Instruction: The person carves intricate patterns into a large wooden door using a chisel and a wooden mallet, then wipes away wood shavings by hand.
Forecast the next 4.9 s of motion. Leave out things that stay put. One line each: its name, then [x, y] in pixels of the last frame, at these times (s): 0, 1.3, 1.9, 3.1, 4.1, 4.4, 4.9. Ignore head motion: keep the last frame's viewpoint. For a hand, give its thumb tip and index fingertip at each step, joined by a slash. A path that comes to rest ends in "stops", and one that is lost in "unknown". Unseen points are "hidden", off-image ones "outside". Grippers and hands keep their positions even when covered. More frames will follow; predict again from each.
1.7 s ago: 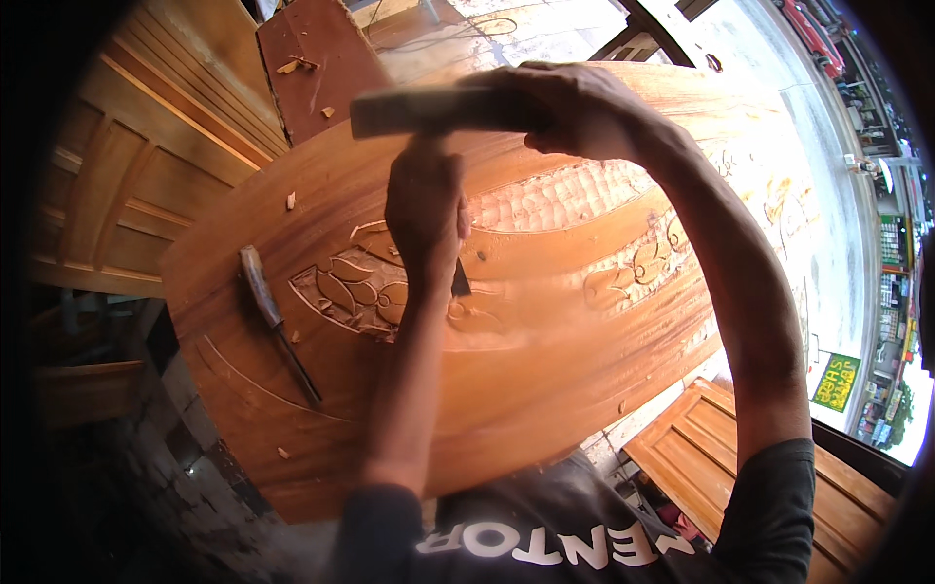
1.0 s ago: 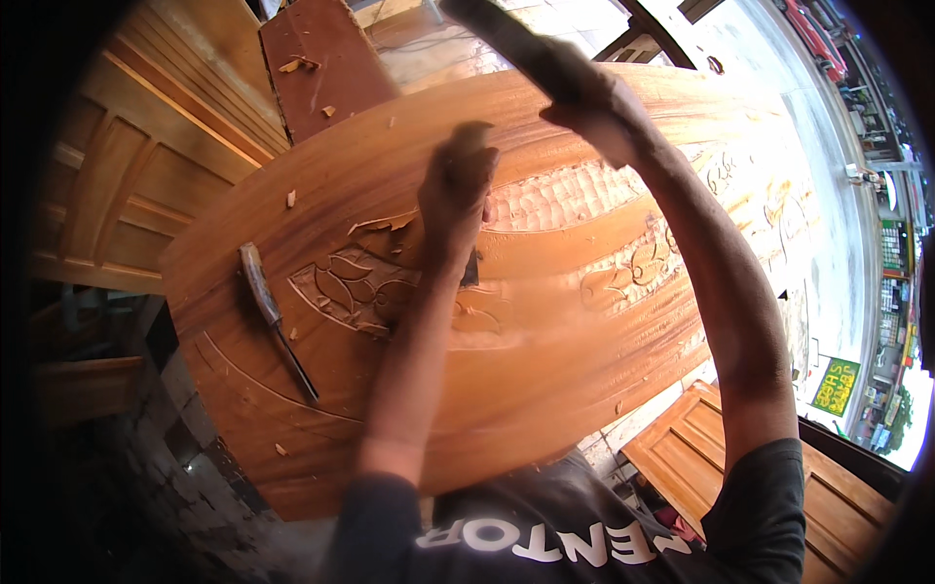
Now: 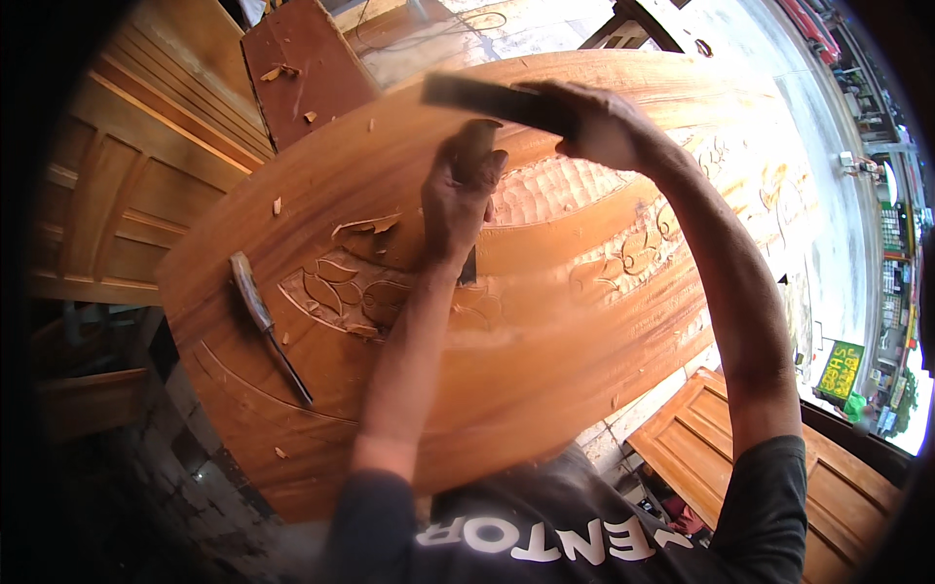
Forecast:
dark wooden block mallet: [504, 105] [567, 70] [474, 106] [491, 113] [445, 121] [444, 118] [476, 51]
wide flat chisel with light wooden handle: [470, 204] [475, 202] [470, 207] [488, 219] [463, 219] [460, 221] [438, 236]
left hand: [506, 159]/[490, 141] [484, 136]/[473, 137] [477, 143]/[466, 144] [494, 161]/[496, 161] [458, 155]/[458, 183] [456, 153]/[456, 169] [404, 171]/[401, 167]
right hand: [565, 145]/[539, 90] [591, 146]/[599, 73] [535, 119]/[496, 70] [562, 145]/[523, 86] [496, 111]/[463, 70] [504, 139]/[462, 108] [535, 124]/[499, 47]

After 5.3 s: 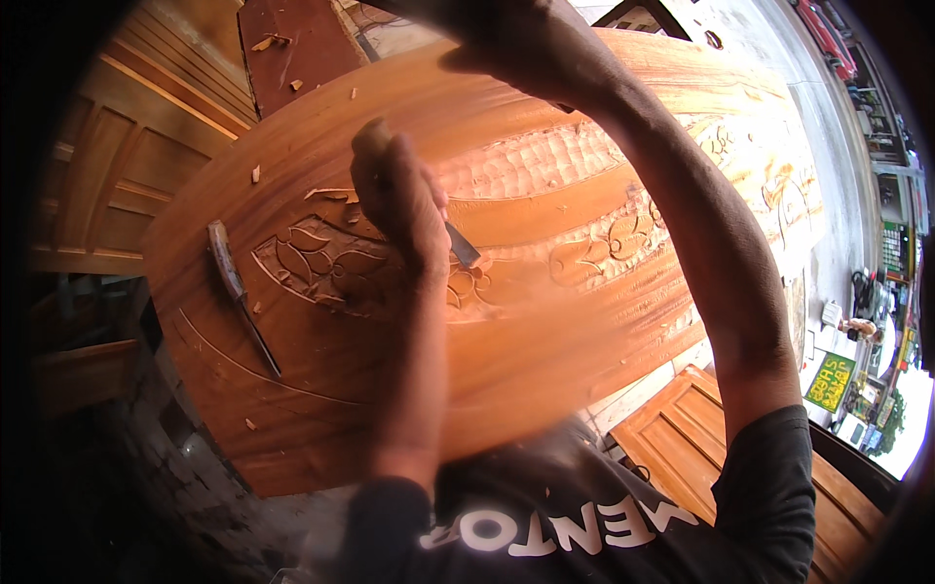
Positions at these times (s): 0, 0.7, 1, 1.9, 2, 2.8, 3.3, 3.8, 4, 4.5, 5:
dark wooden block mallet: [431, 12] [354, 94] [415, 28] [507, 19] [496, 77] [581, 40] [614, 60] [543, 59] [539, 81] [661, 246] [651, 271]
wide flat chisel with light wooden handle: [425, 201] [423, 204] [448, 188] [486, 175] [489, 178] [513, 175] [513, 167] [516, 175] [509, 199] [405, 432] [233, 337]
left hand: [396, 140]/[400, 130] [396, 140]/[403, 128] [421, 111]/[437, 111] [501, 112]/[493, 115] [500, 111]/[494, 121] [537, 113]/[526, 119] [525, 101]/[524, 112] [521, 109]/[509, 120] [526, 135]/[510, 140] [423, 430]/[395, 410] [240, 309]/[211, 308]
right hand: [462, 58]/outside [438, 80]/[364, 63] [504, 79]/[454, 12] [555, 93]/[523, 26] [565, 107]/[532, 41] [597, 104]/[588, 42] [628, 128]/[635, 62] [592, 116]/[567, 51] [611, 139]/[581, 67] [677, 298]/[686, 250] [668, 313]/[686, 281]

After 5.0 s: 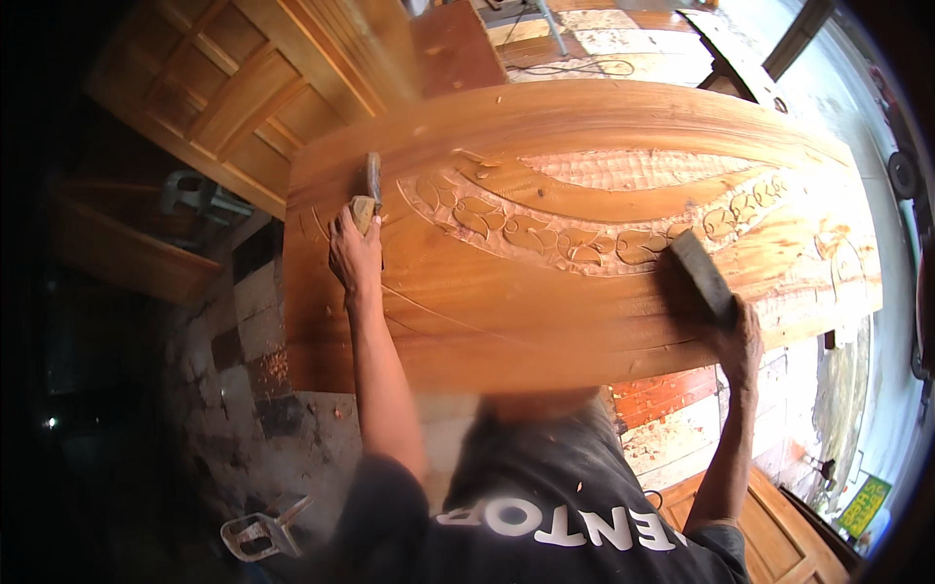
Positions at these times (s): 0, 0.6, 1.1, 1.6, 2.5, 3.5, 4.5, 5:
dark wooden block mallet: [704, 279] [473, 356] [485, 365] stops
wide flat chisel with light wooden handle: [359, 231] [352, 230] [338, 245] [337, 274] stops
left hand: [373, 217]/[350, 207] [364, 212]/[343, 209] [348, 228]/[325, 221] [449, 212]/[420, 184] [443, 152]/[449, 134] [294, 306]/[294, 303] [313, 349]/[302, 337] [441, 207]/[414, 185]
right hand: [717, 328]/[735, 297] [500, 362]/[500, 325] [471, 225]/[470, 212] [475, 184]/[465, 153] [521, 261]/[504, 233] [744, 338]/[749, 335] [719, 318]/[758, 314] [615, 398]/[622, 368]

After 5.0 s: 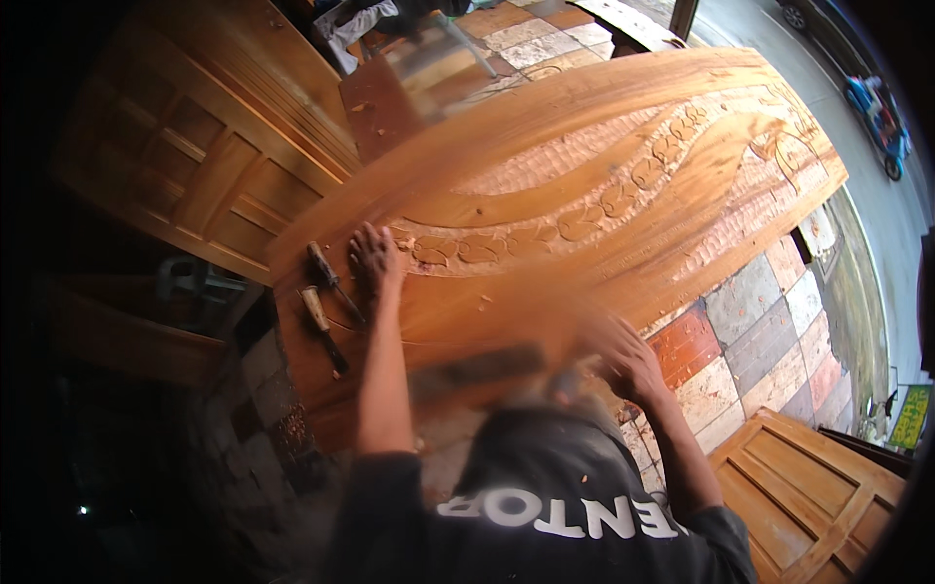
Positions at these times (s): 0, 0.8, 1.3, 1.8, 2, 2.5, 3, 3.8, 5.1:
dark wooden block mallet: [475, 374] [475, 374] [475, 374] [396, 370] [399, 368] [394, 373] [425, 319] hidden hidden
left hand: [394, 231]/[369, 219] [538, 236]/[547, 206] [501, 371]/[506, 315] [402, 401]/[370, 378] [404, 396]/[375, 372] [402, 391]/[371, 364] [512, 318]/[471, 291] unknown
right hand: [593, 363]/[590, 330] [606, 498]/[629, 493] [590, 486]/[619, 473] [469, 383]/[466, 339] [451, 328]/[442, 294] [658, 273]/[663, 245] [568, 195]/[560, 165] [680, 163]/[681, 159] [754, 393]/[750, 396]

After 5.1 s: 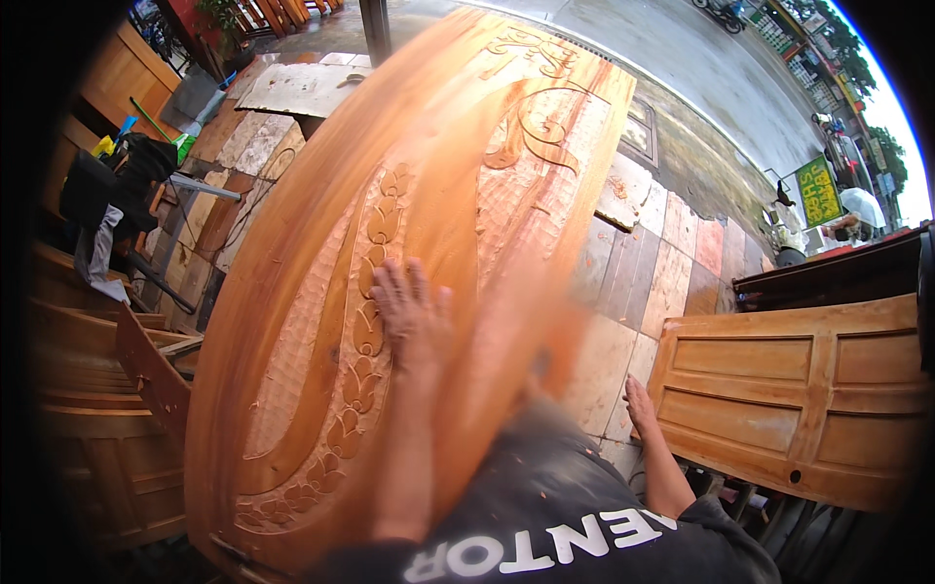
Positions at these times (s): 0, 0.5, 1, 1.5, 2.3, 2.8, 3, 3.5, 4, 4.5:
left hand: [441, 292]/[415, 260] [465, 224]/[459, 217] [549, 257]/[528, 230] [500, 182]/[461, 159] [507, 131]/[488, 103] [463, 59]/[457, 50] [469, 59]/[463, 56] [458, 96]/[450, 100] [488, 332]/[456, 341] [533, 345]/[498, 348]
right hand: [630, 380]/[630, 374] [621, 319]/[619, 303] [537, 187]/[535, 154] [684, 222]/[682, 206] [656, 192]/[656, 178] [581, 114]/[585, 101] [585, 111]/[589, 105] [593, 109]/[596, 108] [660, 158]/[666, 152] [595, 124]/[579, 129]

